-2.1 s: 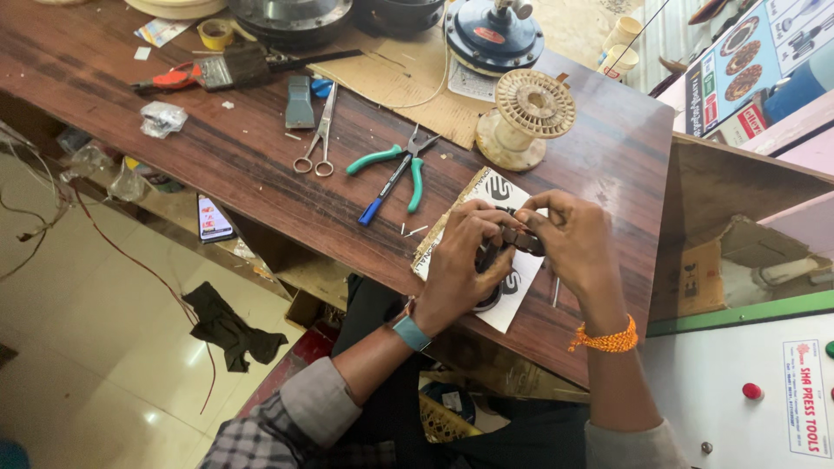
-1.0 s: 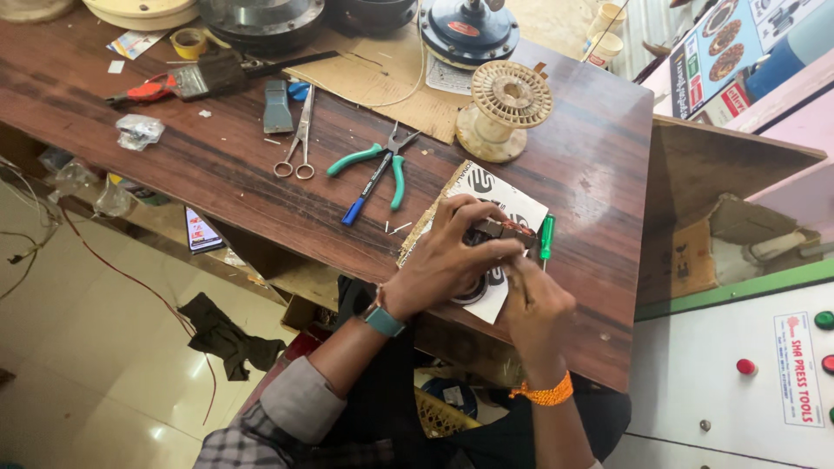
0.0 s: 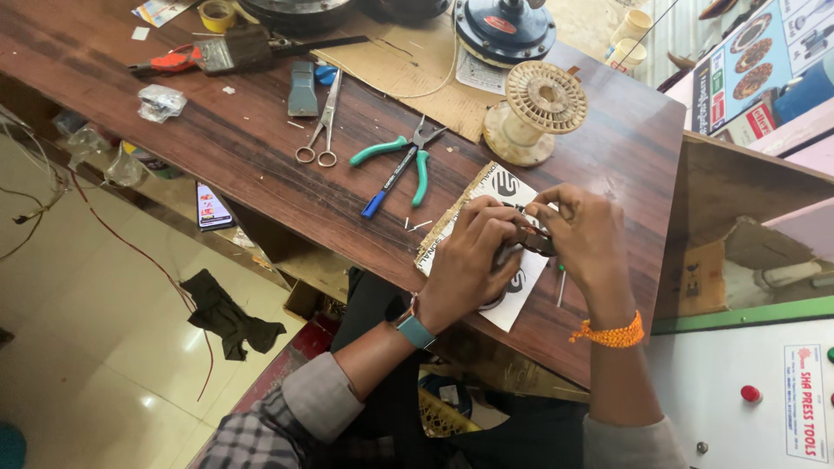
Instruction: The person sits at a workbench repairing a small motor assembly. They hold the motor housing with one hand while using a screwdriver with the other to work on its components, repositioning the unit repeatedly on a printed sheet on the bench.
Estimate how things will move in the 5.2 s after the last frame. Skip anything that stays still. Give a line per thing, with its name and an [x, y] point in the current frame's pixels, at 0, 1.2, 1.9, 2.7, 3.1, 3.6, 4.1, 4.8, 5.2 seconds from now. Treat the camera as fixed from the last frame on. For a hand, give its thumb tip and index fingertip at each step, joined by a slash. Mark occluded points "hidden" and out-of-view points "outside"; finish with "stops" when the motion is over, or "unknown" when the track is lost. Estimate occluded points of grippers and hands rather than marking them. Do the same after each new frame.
left hand: [523, 256]/[517, 228] [515, 278]/[520, 266] [520, 253]/[513, 233] [532, 269]/[541, 237] [513, 253]/[501, 244] [514, 249]/[507, 235] [538, 263]/[545, 229] [520, 270]/[523, 260] [512, 250]/[500, 242]
right hand: [534, 205]/[541, 201] [526, 299]/[521, 281] [539, 211]/[541, 200] [534, 273]/[537, 262] [534, 286]/[533, 277] [534, 197]/[539, 197] [576, 244]/[579, 242] [520, 299]/[521, 290] [546, 227]/[555, 221]

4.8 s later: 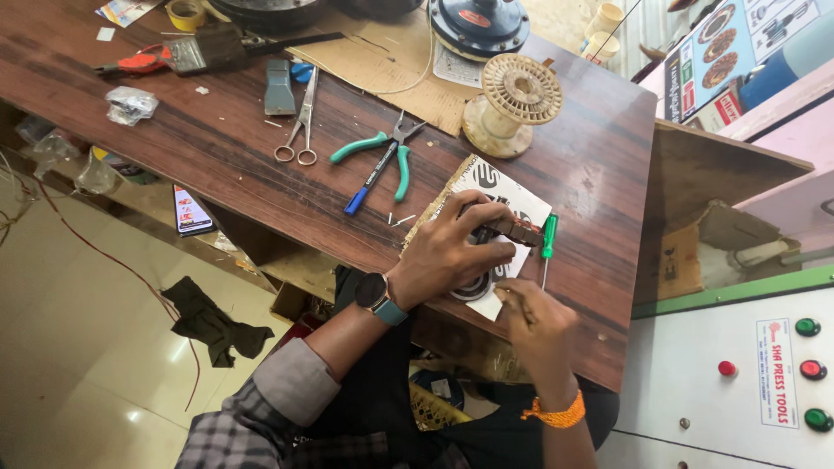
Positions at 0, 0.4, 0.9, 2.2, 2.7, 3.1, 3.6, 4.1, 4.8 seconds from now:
left hand: [504, 260]/[506, 249] [495, 240]/[483, 233] [522, 261]/[520, 215] [501, 245]/[490, 233] [494, 239]/[484, 231] [521, 259]/[523, 207] [520, 251]/[524, 216] [506, 255]/[498, 241] [503, 243]/[494, 224]
right hand: [505, 288]/[506, 280] [527, 217]/[536, 210] [528, 195]/[533, 190] [531, 247]/[534, 240] [510, 194]/[517, 190] [532, 201]/[532, 195] [533, 252]/[532, 243] [523, 267]/[528, 259] [520, 194]/[528, 190]

